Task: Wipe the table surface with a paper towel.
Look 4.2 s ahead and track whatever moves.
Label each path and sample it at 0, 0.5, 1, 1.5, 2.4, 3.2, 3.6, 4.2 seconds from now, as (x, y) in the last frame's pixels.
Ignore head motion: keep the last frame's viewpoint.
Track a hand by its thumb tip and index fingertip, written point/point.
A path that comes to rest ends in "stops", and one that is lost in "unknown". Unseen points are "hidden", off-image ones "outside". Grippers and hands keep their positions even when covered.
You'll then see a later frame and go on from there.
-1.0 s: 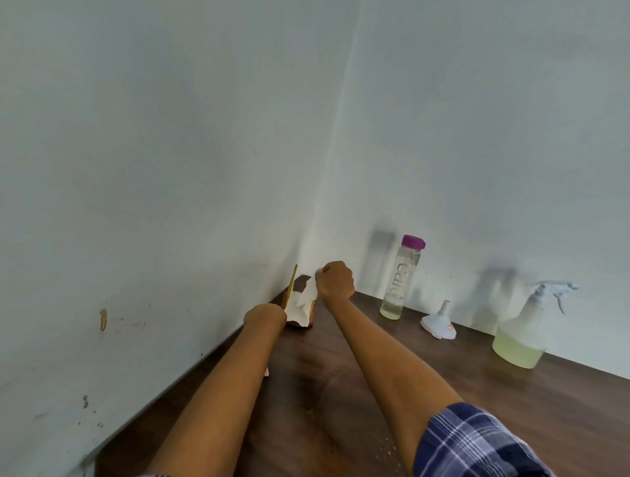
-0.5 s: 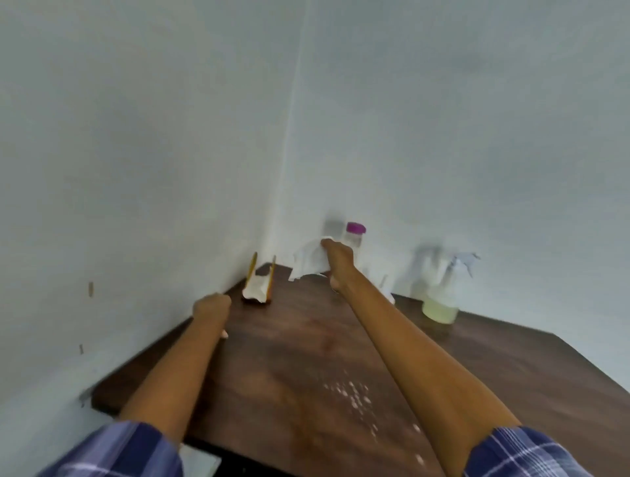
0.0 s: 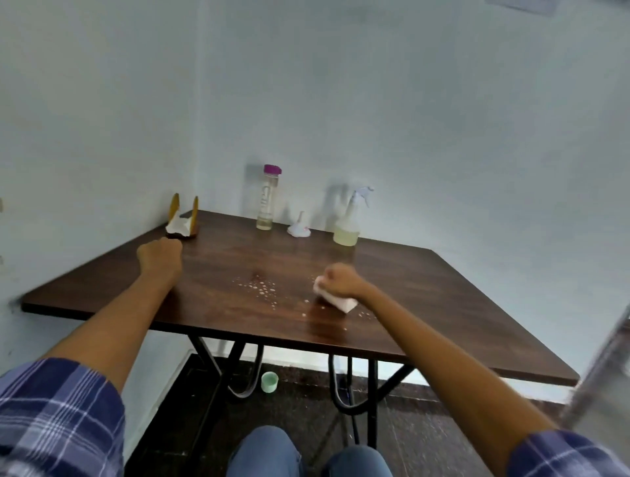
white paper towel: (335, 297) (289, 287) (288, 276) (402, 293) (401, 304) (328, 307) (469, 330) (347, 322)
left hand: (168, 258)/(170, 256) (184, 262)/(183, 262) (185, 265)/(182, 266) (194, 258)/(189, 266) (205, 241)/(190, 261) (208, 256)/(189, 276) (233, 254)/(212, 270) (209, 259)/(186, 276)
right hand: (318, 278)/(334, 287) (279, 296)/(282, 293) (276, 280)/(278, 277) (393, 296)/(400, 294) (403, 307)/(400, 305) (330, 313)/(335, 310) (466, 331)/(476, 338) (348, 330)/(358, 330)

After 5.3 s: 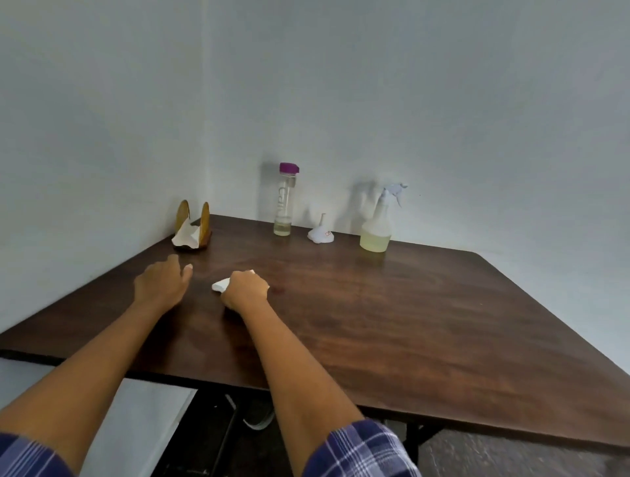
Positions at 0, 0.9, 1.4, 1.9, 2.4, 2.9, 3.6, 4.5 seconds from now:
white paper towel: (225, 284) (445, 276) (284, 264) (537, 323) (534, 339) (530, 359) (251, 361) outside
left hand: (190, 262)/(172, 258) (245, 245)/(232, 238) (228, 243)/(214, 238) (236, 254)/(221, 251) (232, 266)/(219, 268) (227, 280)/(211, 280) (208, 295)/(194, 304) outside
right hand: (230, 288)/(237, 281) (443, 282)/(454, 281) (292, 269)/(293, 264) (548, 331)/(557, 330) unknown

